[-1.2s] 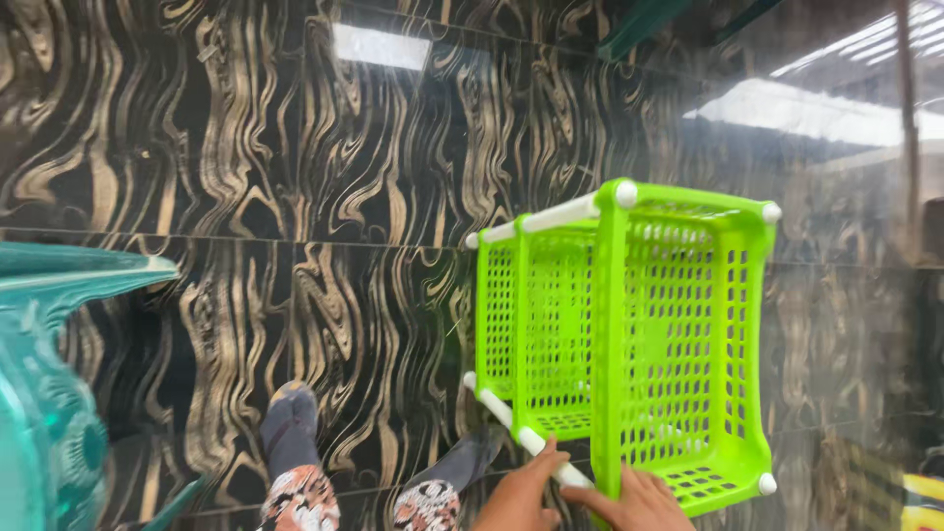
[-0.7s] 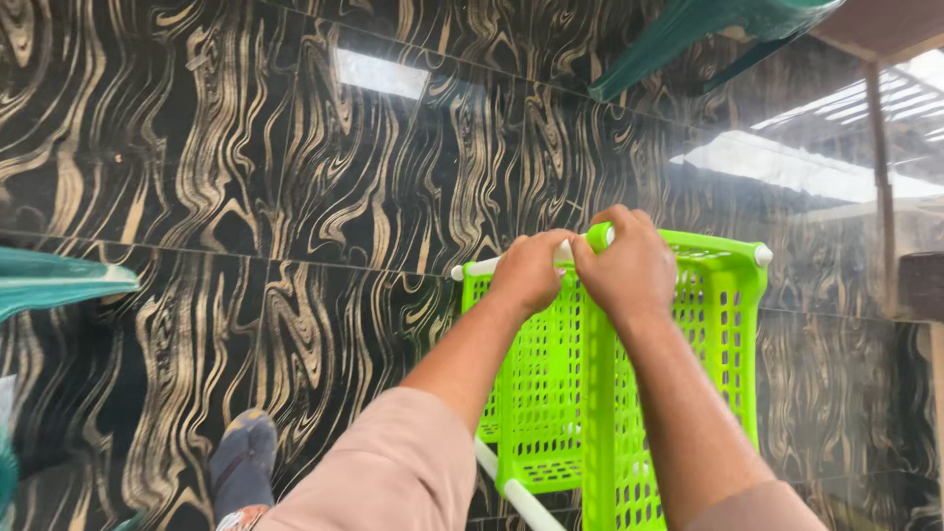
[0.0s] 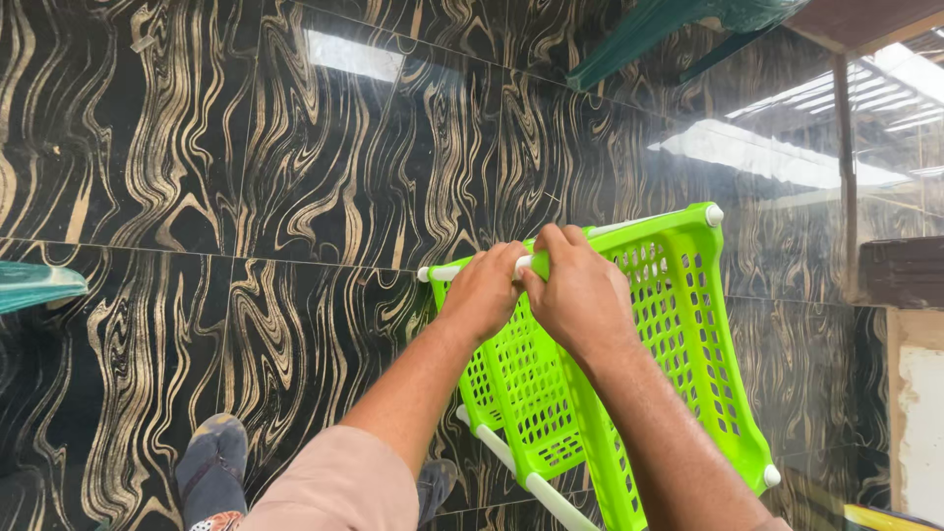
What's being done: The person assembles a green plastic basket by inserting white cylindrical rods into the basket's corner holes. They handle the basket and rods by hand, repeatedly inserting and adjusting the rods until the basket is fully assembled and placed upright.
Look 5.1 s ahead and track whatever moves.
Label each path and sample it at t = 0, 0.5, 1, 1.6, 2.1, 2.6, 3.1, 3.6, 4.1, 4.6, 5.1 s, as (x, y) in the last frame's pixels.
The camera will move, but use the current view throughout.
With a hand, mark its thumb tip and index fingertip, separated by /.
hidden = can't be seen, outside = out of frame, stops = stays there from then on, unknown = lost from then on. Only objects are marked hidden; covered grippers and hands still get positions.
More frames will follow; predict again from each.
green plastic tiered basket rack with white rods: (612, 369) (593, 361) (603, 385) (600, 404) (594, 387) (612, 381) (665, 388) (572, 342) (561, 370) (527, 370) (535, 370)
left hand: (522, 278)/(525, 254) (518, 253)/(519, 246) (456, 505)/(459, 446) (481, 346)/(482, 306) (468, 320)/(477, 300) (459, 328)/(467, 308) (573, 337)/(571, 298) (451, 430)/(430, 383) (526, 301)/(495, 224) (505, 213)/(552, 163) (524, 211)/(577, 159)
right hand: (521, 270)/(542, 247) (505, 251)/(528, 240) outside/(454, 498) (474, 350)/(489, 315) (461, 325)/(483, 310) (457, 331)/(478, 307) (612, 501)/(648, 506) (626, 482)/(650, 464) (658, 374)/(722, 355) (657, 309)/(729, 286) (661, 307)/(696, 292)

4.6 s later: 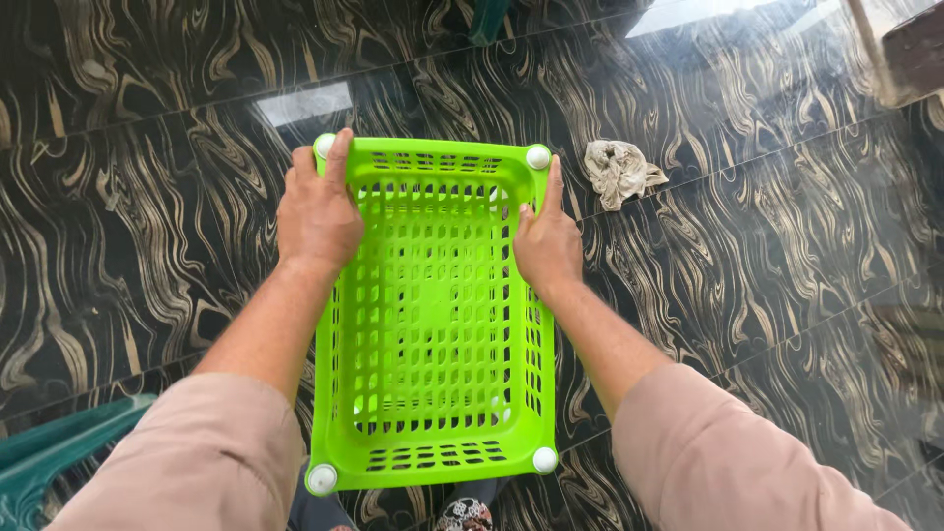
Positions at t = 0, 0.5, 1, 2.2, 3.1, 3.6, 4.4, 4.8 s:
green plastic tiered basket rack with white rods: (434, 307) (434, 302) (438, 344) (446, 247) (454, 269) (456, 275) (671, 341) (682, 350)
left hand: (342, 190)/(347, 132) (343, 180)/(342, 117) (285, 329)/(248, 347) (329, 274)/(252, 214) (327, 170)/(319, 134) (343, 182)/(290, 140) (577, 289)/(568, 242) (601, 284)/(626, 236)
right hand: (528, 203)/(570, 150) (526, 199)/(551, 171) (581, 250)/(609, 213) (586, 280)/(609, 223) (585, 176)/(596, 164) (614, 194)/(619, 198) (728, 473)/(724, 451) (705, 481)/(697, 469)

